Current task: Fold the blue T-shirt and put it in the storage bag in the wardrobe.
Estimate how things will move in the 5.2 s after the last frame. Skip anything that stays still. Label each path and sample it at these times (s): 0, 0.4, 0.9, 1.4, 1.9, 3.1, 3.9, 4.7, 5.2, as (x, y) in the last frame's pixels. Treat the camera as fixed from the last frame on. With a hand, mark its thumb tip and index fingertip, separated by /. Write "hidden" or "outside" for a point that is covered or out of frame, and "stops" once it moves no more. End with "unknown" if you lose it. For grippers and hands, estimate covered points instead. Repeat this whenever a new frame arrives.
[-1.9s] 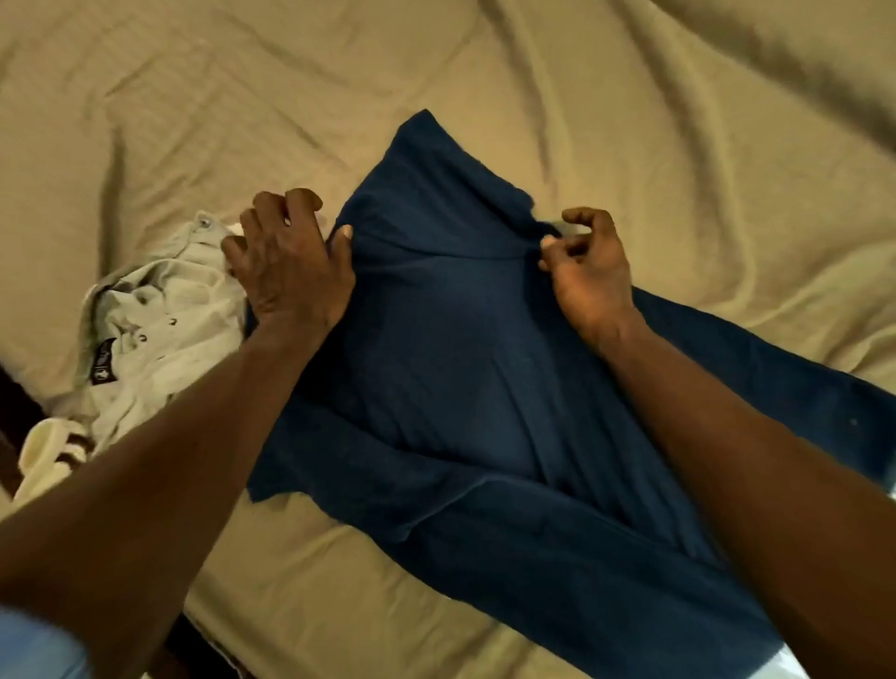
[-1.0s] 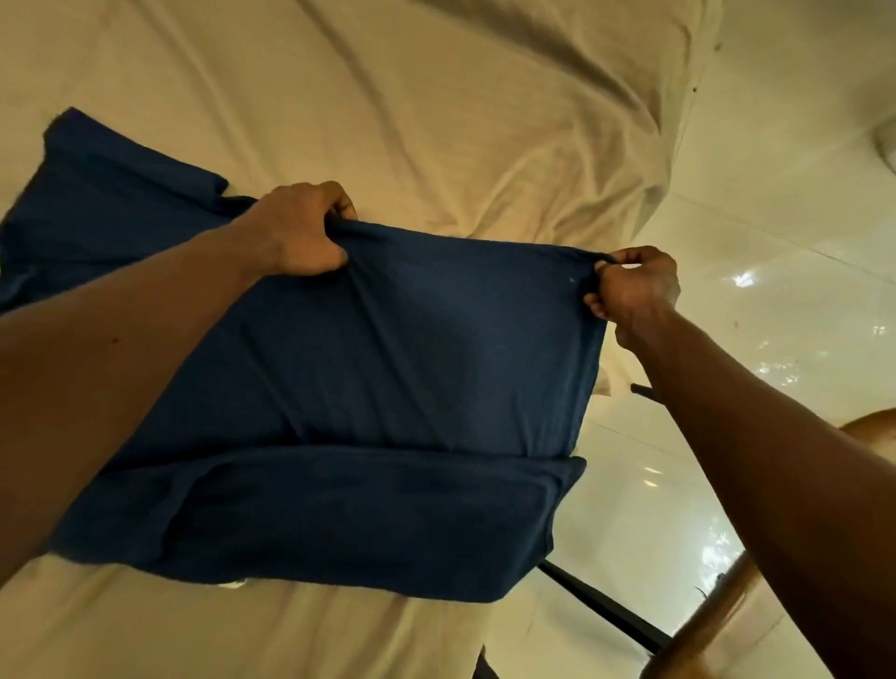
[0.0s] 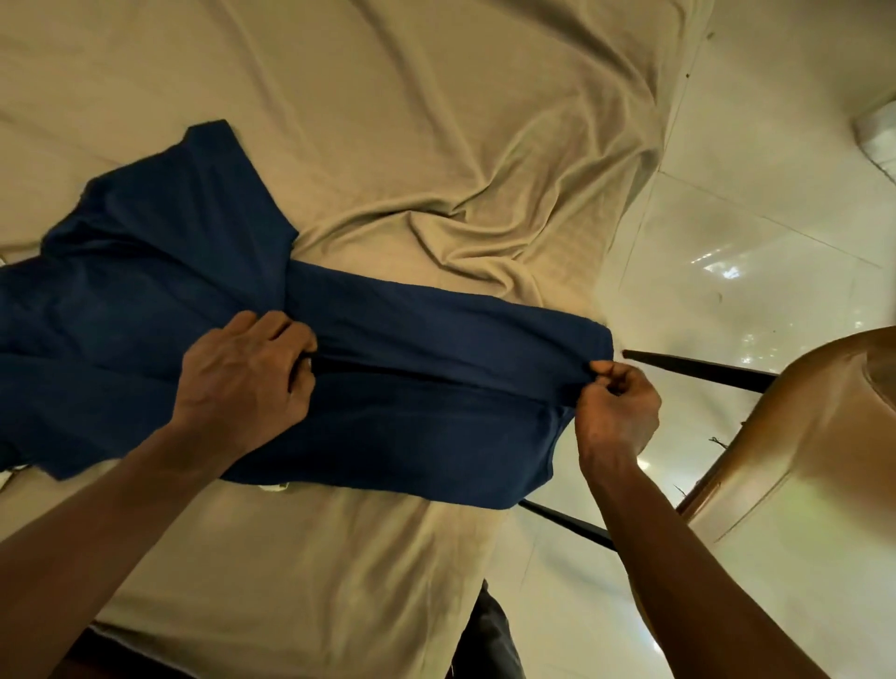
blue T-shirt: (315, 364) (335, 399) (305, 364) (299, 393) (206, 402) (153, 353) (160, 423) (160, 421) (194, 389)
left hand: (305, 358)/(300, 350) (340, 325)/(323, 316) (245, 210)/(233, 211) (124, 385)/(109, 380) (122, 387)/(114, 409) (17, 327)/(13, 324) outside outside (196, 391)/(170, 350)
right hand: (596, 392)/(596, 364) (458, 345)/(444, 326) (345, 314)/(361, 297) (195, 250)/(215, 281) outside (2, 388)/(54, 335) (83, 363)/(122, 355) (170, 325)/(170, 299) (249, 350)/(271, 289)

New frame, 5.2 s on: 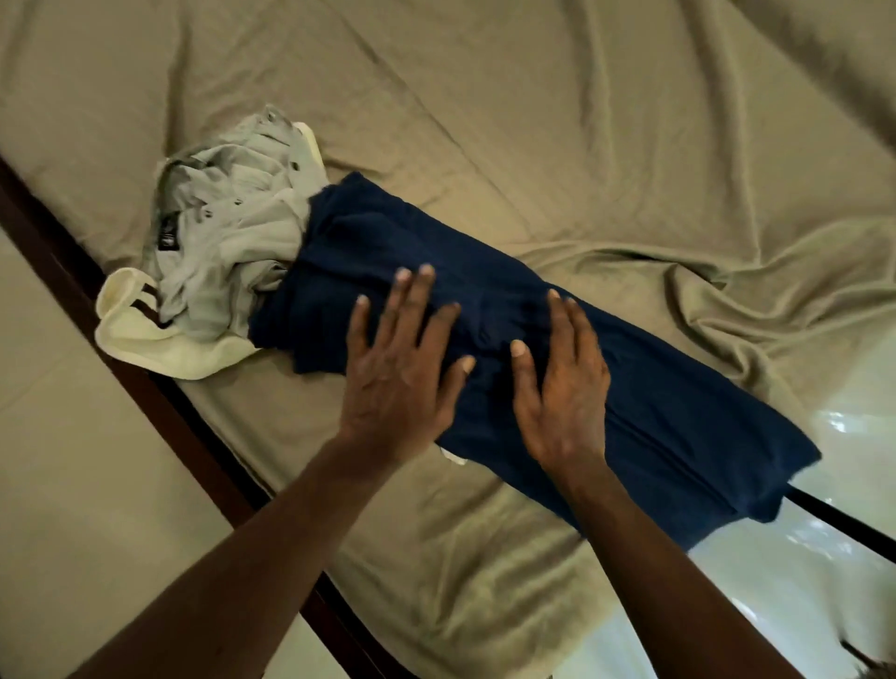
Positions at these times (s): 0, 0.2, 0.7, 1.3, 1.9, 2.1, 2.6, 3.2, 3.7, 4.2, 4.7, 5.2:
blue T-shirt: (504, 371) (504, 371) (542, 376) (564, 384) (540, 379) (523, 377) (488, 361) (486, 359) (486, 362) (486, 361) (487, 362) (475, 361)
left hand: (465, 355)/(450, 309) (574, 483)/(579, 444) (628, 564)/(642, 546) (625, 575)/(649, 550) (579, 557)/(598, 551) (620, 561)/(588, 518) (577, 492)/(573, 490) (492, 455)/(513, 469) (539, 475)/(516, 465) (528, 471)/(513, 460) (518, 503)/(528, 473) (514, 485)/(500, 452)
right hand: (523, 340)/(556, 293) (693, 419)/(741, 410) (767, 456)/(796, 443) (798, 460)/(809, 466) (754, 352)/(745, 360) (711, 327)/(701, 330) (668, 415)/(638, 408) (657, 326)/(669, 334) (627, 310)/(639, 308) (643, 305)/(643, 299) (632, 331)/(605, 314) (606, 318)/(600, 296)

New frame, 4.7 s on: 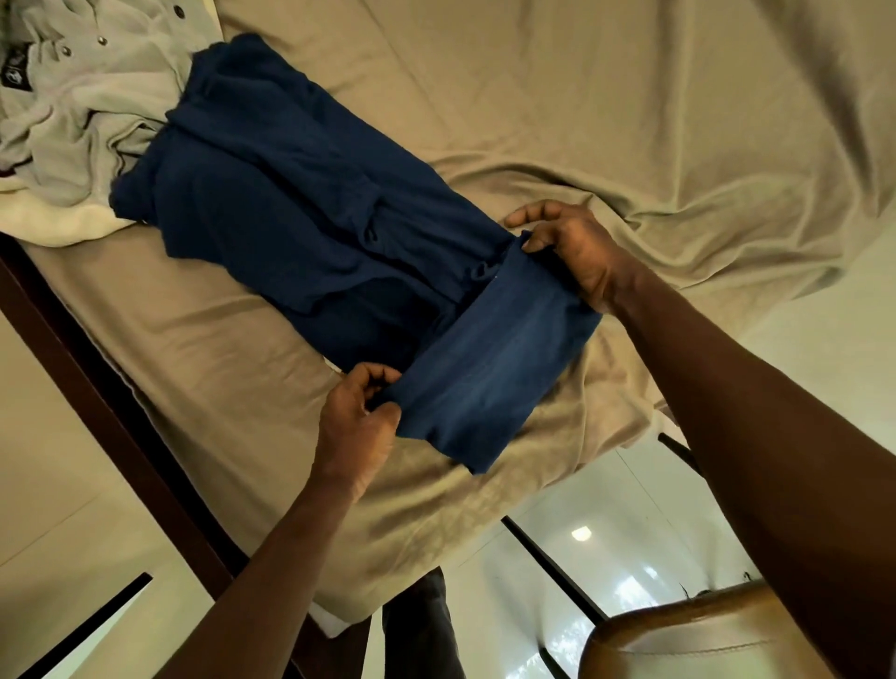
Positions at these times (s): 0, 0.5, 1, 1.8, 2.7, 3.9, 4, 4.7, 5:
blue T-shirt: (357, 252) (352, 255) (358, 249) (326, 225) (428, 276) (350, 305) (357, 349) outside hidden
left hand: (391, 414)/(404, 384) (391, 397)/(380, 362) (486, 462)/(489, 404) (325, 330)/(326, 305) (464, 390)/(488, 352) (180, 191)/(282, 248) (245, 250)/(289, 287) outside unknown
right hand: (529, 251)/(506, 232) (510, 240)/(509, 216) (564, 292)/(581, 301) (475, 167)/(482, 166) (581, 252)/(615, 242) (327, 346)/(303, 316) (331, 408)/(313, 368) (185, 361)/(260, 337) unknown

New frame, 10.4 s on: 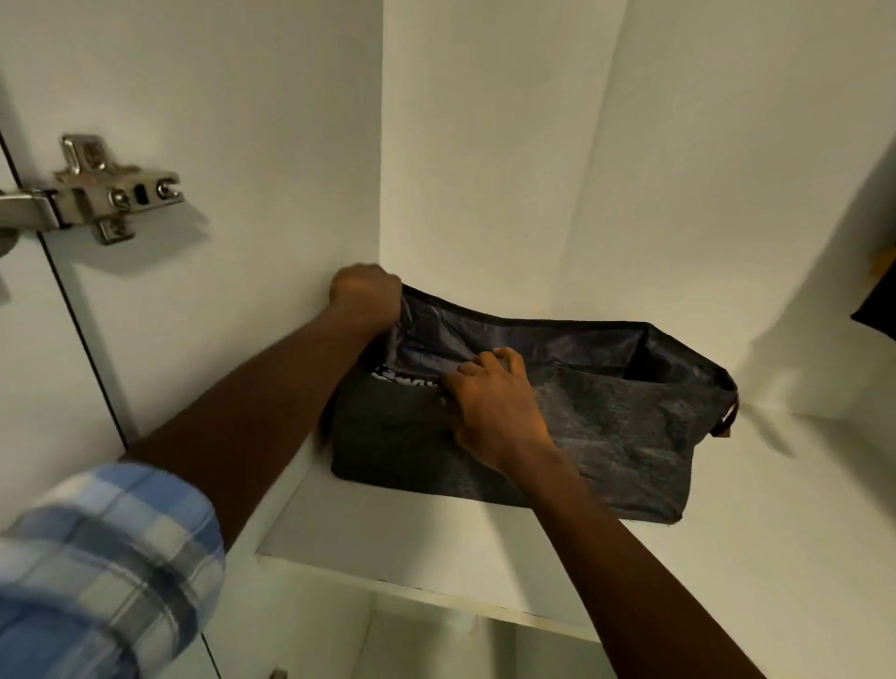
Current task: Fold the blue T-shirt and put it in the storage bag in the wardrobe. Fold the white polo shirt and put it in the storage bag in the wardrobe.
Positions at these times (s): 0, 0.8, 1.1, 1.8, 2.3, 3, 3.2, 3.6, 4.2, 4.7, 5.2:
dark grey fabric storage bag: (539, 413) (557, 476) hidden hidden hidden hidden hidden hidden hidden hidden hidden
left hand: (381, 312)/(377, 297) outside unknown
right hand: (444, 403)/(443, 385) outside unknown

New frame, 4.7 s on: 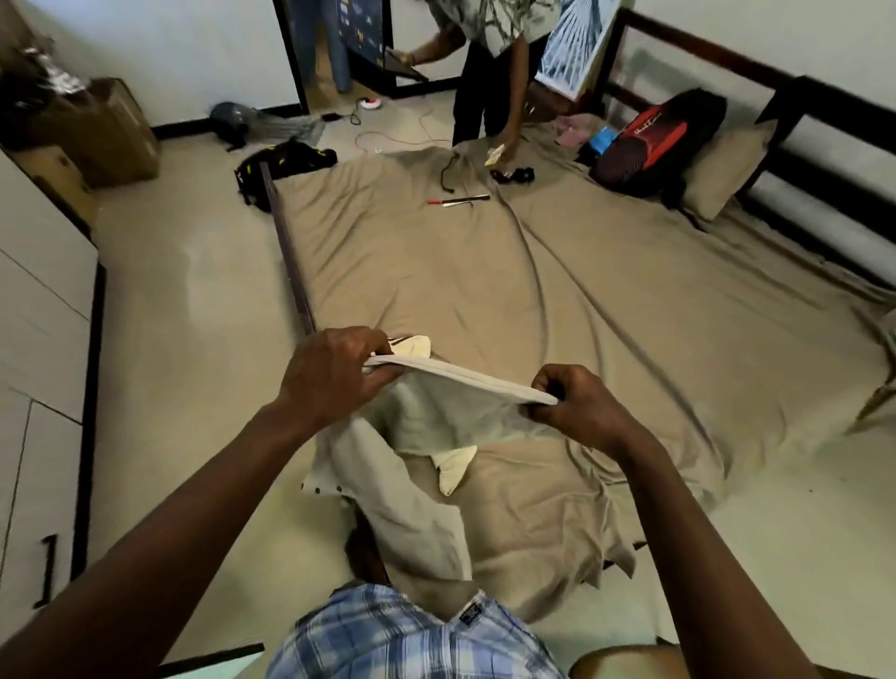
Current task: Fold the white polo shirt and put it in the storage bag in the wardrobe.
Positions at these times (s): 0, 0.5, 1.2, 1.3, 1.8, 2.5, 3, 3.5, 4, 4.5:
greyish-white polo shirt: (420, 441) (487, 456) (531, 411) (557, 411) (524, 443) (548, 284) (471, 421) (465, 447) (473, 426) (474, 423)
left hand: (406, 364)/(383, 360) (446, 429)/(402, 420) (444, 380)/(440, 379) (447, 372)/(445, 370) (435, 381)/(419, 363) (443, 199)/(451, 191) (360, 445)/(392, 438) (373, 482)/(388, 484) (402, 411)/(407, 408) (387, 409)/(366, 396)
right hand: (523, 412)/(539, 407) (638, 337)/(640, 349) (800, 363)/(797, 358) (823, 371)/(809, 366) (769, 384)/(769, 373) (687, 308)/(689, 310) (563, 535)/(565, 530) (559, 579)/(551, 571) (606, 490)/(573, 497) (524, 482)/(540, 469)

